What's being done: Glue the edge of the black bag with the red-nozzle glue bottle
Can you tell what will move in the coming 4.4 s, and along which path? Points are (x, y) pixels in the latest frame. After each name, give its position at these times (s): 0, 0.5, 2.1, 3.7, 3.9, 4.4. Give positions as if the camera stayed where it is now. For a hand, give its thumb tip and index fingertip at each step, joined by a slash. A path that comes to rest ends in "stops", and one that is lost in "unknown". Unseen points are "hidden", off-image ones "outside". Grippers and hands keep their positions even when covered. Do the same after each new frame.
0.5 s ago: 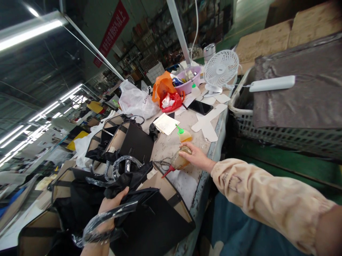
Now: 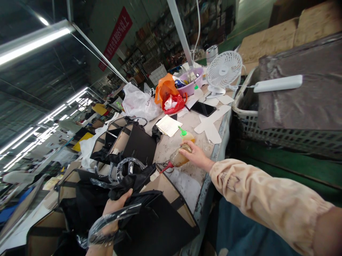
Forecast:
left hand: (130, 202)/(132, 191) (129, 192)/(131, 190) (126, 201)/(129, 190) (133, 202)/(132, 189) stops

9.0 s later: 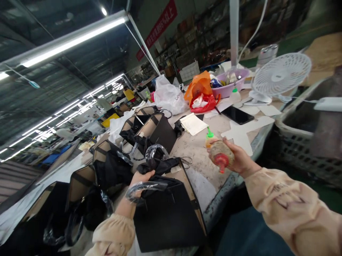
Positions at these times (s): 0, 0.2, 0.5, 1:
black bag with plastic-wrapped handles: (167, 208) (167, 209) (163, 212) (124, 243)
red-nozzle glue bottle: (221, 155) (246, 151) (253, 147) (253, 147)
left hand: (155, 170)/(153, 167) (155, 170)/(153, 166) (152, 172)/(151, 167) (112, 255)/outside
right hand: (222, 138)/(212, 143) (233, 134)/(222, 142) (246, 136)/(234, 137) (251, 144)/(240, 139)

